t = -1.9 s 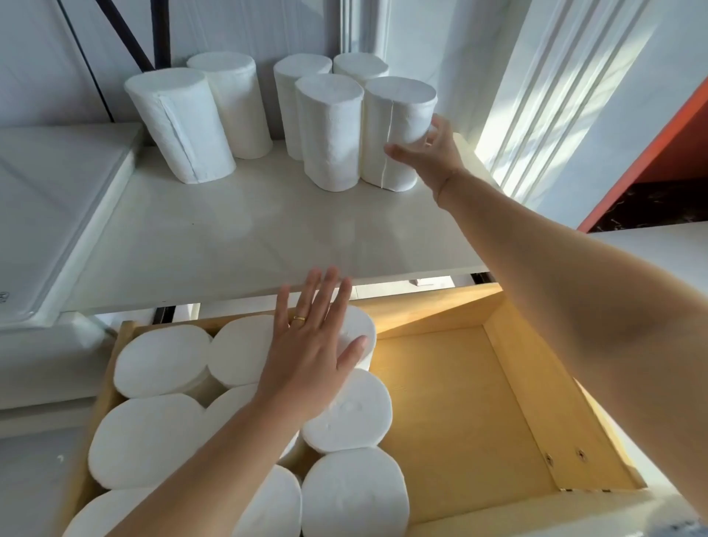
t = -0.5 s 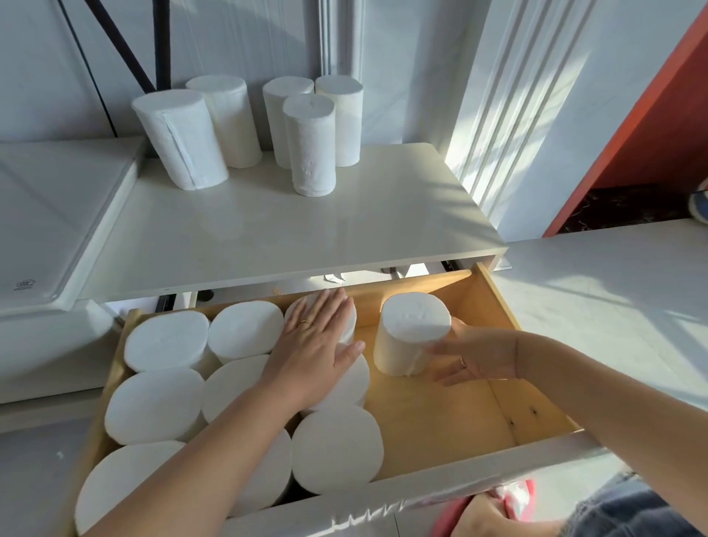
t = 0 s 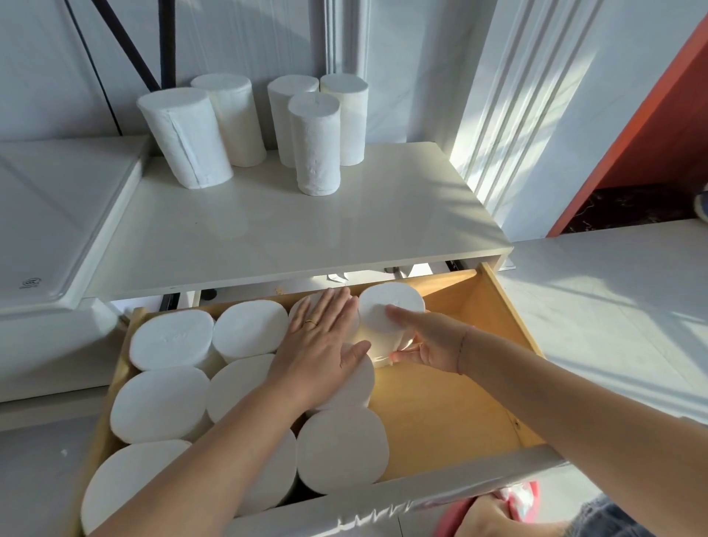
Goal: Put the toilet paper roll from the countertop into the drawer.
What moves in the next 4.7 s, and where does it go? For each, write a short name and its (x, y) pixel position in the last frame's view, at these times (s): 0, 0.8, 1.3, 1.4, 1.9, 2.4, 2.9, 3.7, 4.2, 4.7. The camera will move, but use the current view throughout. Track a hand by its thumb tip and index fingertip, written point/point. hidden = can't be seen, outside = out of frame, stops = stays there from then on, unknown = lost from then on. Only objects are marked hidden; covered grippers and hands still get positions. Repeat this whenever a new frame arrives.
white toilet paper roll: (316, 144) (316, 144) (318, 138) (320, 138) (392, 200) (455, 354) (436, 377) (403, 369) (413, 369) (413, 369)
left hand: (365, 335)/(353, 285) (344, 298)/(327, 255) (345, 296)/(330, 253) (345, 295)/(330, 253) (344, 295)/(328, 252) (375, 345)/(365, 295) (373, 345)/(364, 295) (383, 347)/(373, 297) (354, 283)/(337, 238) (351, 271)/(336, 244)
right hand: (383, 312)/(387, 318) (305, 186)/(357, 149) (297, 156)/(334, 136) (303, 156)/(336, 140) (385, 229)/(400, 186) (482, 397)/(443, 342) (469, 419)/(438, 379) (407, 354)/(410, 369) (375, 195)/(397, 184) (330, 133)/(371, 118)

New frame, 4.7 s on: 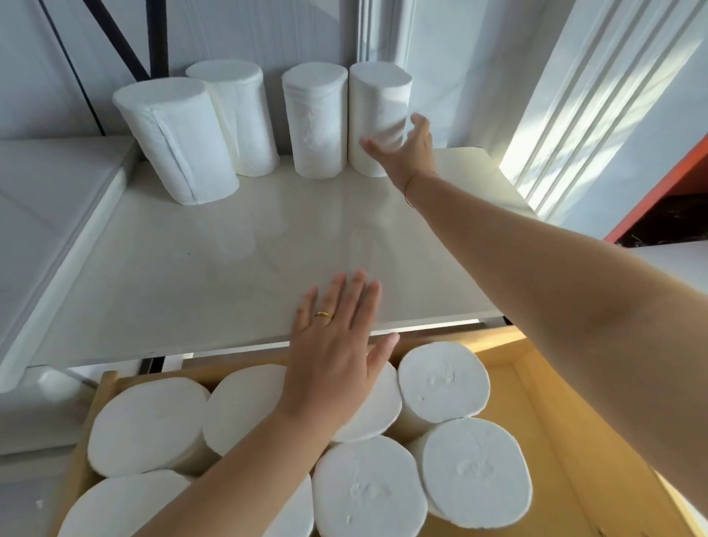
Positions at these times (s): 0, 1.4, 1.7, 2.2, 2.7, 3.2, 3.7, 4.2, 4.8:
white toilet paper roll: (378, 117) (660, 393) (557, 410) (540, 415) (578, 467) outside outside outside outside
left hand: (389, 330)/(368, 287) (481, 485)/(456, 389) (473, 479)/(453, 388) (478, 487)/(455, 390) (473, 484)/(454, 391) (477, 484)/(451, 386) (475, 482)/(452, 385) (373, 371)/(348, 298) (335, 308)/(306, 277)
right hand: (361, 138)/(411, 118) (621, 431)/(601, 321) (530, 442)/(537, 346) (552, 421)/(536, 342) (529, 416)/(523, 377) (561, 497)/(561, 513) outside (401, 251)/(420, 236) (301, 136)/(356, 99)

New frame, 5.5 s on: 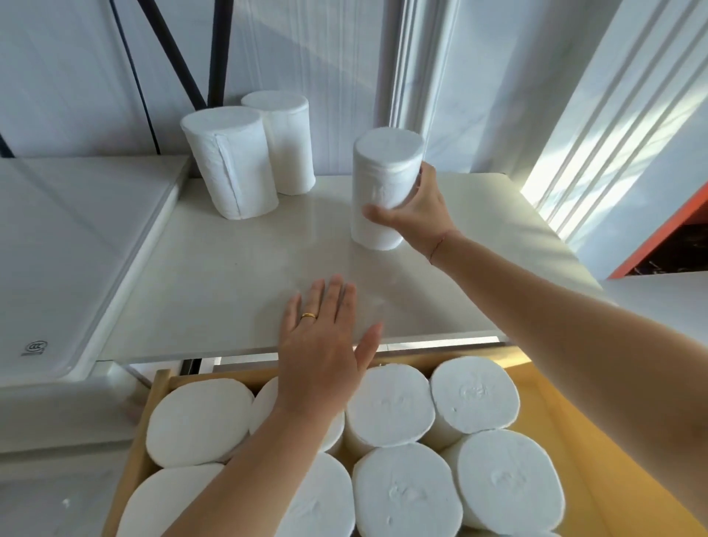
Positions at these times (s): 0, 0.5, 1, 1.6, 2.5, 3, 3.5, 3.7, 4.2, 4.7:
white toilet paper roll: (384, 188) (627, 329) (619, 411) (566, 410) (565, 406) (567, 407) (574, 414) (583, 415) (572, 403) (572, 403)
left hand: (372, 318)/(344, 293) (469, 377)/(440, 318) (595, 407)/(554, 357) (531, 393)/(506, 341) (553, 416)/(518, 354) (573, 425)/(523, 352) (532, 408)/(530, 351) (518, 400)/(530, 348) (516, 420)/(495, 352) (322, 352)/(297, 302)
right hand: (364, 209)/(404, 168) (583, 365)/(630, 275) (594, 413)/(595, 349) (552, 397)/(535, 421) (551, 383)/(540, 402) (556, 384)/(552, 392) (550, 392)/(554, 391) (545, 399)/(537, 403) (528, 416)/(522, 430) (363, 278)/(375, 255)

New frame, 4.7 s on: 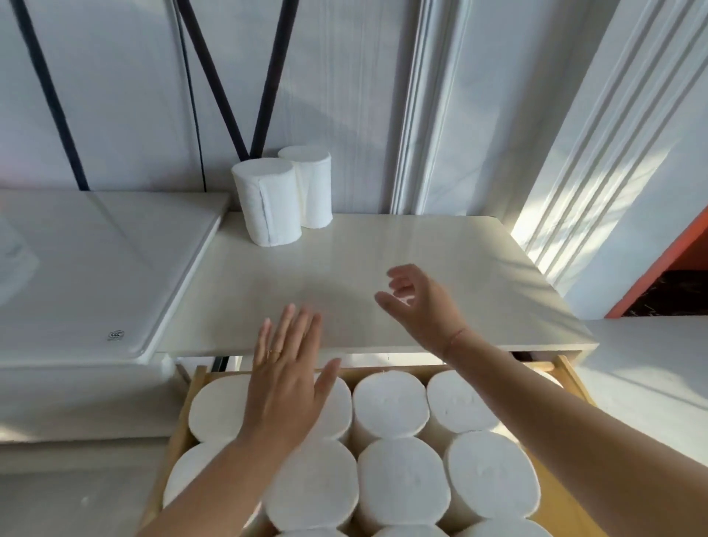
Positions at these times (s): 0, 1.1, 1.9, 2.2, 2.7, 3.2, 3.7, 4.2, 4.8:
white toilet paper roll: (268, 202) (267, 196) (269, 195) (254, 198) (246, 212) (419, 302) (663, 463) (610, 468) (568, 481)
left hand: (338, 354)/(319, 314) (306, 335)/(290, 315) (308, 332)/(289, 313) (305, 330)/(287, 311) (307, 331)/(289, 312) (324, 338)/(306, 320) (685, 495)/(600, 360) (651, 496)/(572, 403) (572, 458)/(546, 405)
right hand: (374, 296)/(384, 279) (235, 206)/(300, 182) (248, 211)/(298, 196) (232, 213)/(275, 199) (230, 232)/(260, 203) (420, 344)/(407, 293) (684, 530)/(611, 428) (629, 421)/(578, 403) (571, 460)/(549, 456)

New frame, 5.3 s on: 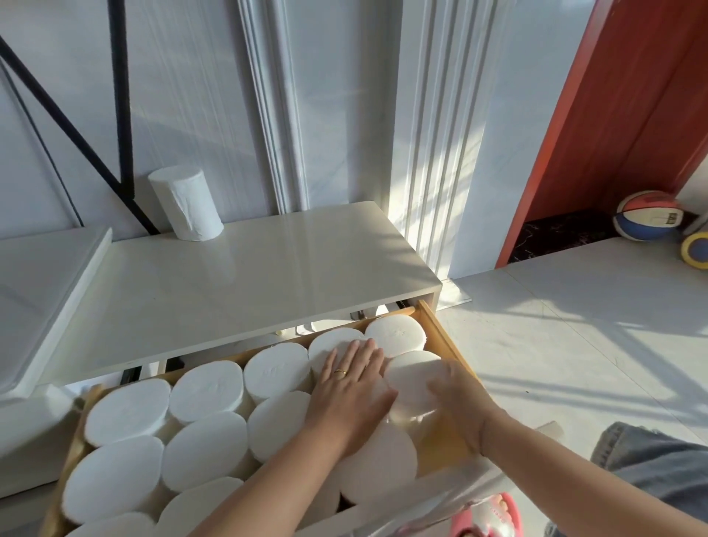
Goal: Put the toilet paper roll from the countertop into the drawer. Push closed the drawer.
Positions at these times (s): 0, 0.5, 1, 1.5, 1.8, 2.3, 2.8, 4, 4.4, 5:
white toilet paper roll: (187, 203) (187, 203) (187, 203) (189, 202) (200, 204) (231, 256) (411, 361) (468, 398) (474, 421) (448, 437)
left hand: (392, 383)/(381, 337) (263, 343)/(245, 302) (201, 319)/(188, 311) (203, 321)/(190, 312) (215, 319)/(204, 310) (203, 320)/(194, 315) (392, 363)/(358, 295) (483, 407)/(436, 338) (472, 412)/(451, 380) (430, 427)/(410, 376)
right hand: (432, 382)/(432, 368) (307, 300)/(304, 280) (199, 230)/(232, 205) (179, 220)/(211, 199) (187, 219)/(214, 196) (221, 282)/(239, 241) (426, 395)/(393, 349) (478, 414)/(436, 365) (472, 398)/(455, 397) (448, 423)/(463, 388)

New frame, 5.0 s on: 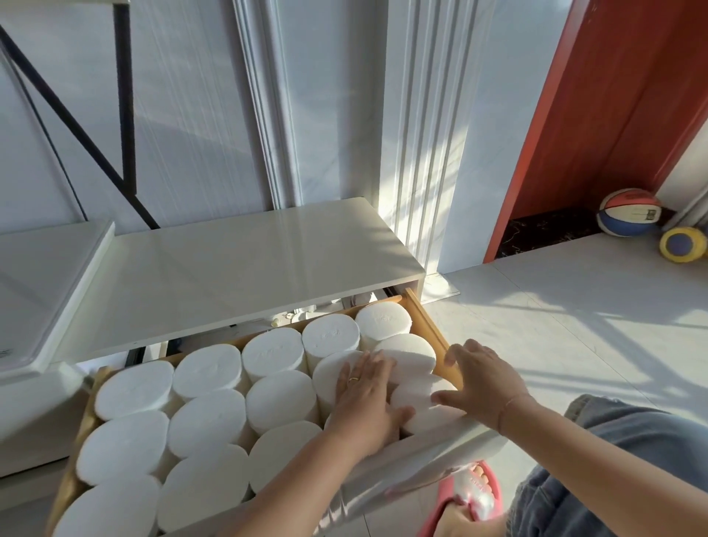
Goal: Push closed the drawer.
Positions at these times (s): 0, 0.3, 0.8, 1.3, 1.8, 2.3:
wooden drawer with white front: (282, 413) (282, 413) (298, 422) (286, 372) (281, 346) (278, 342)
left hand: (409, 395)/(392, 351) (330, 416)/(316, 373) (260, 511)/(250, 464) (245, 386)/(231, 348) (232, 343)/(231, 303) (233, 352)/(231, 310)
right hand: (426, 392)/(440, 362) (339, 446)/(346, 389) (297, 487)/(322, 422) (276, 375)/(298, 316) (270, 326)/(294, 283) (275, 319)/(301, 299)

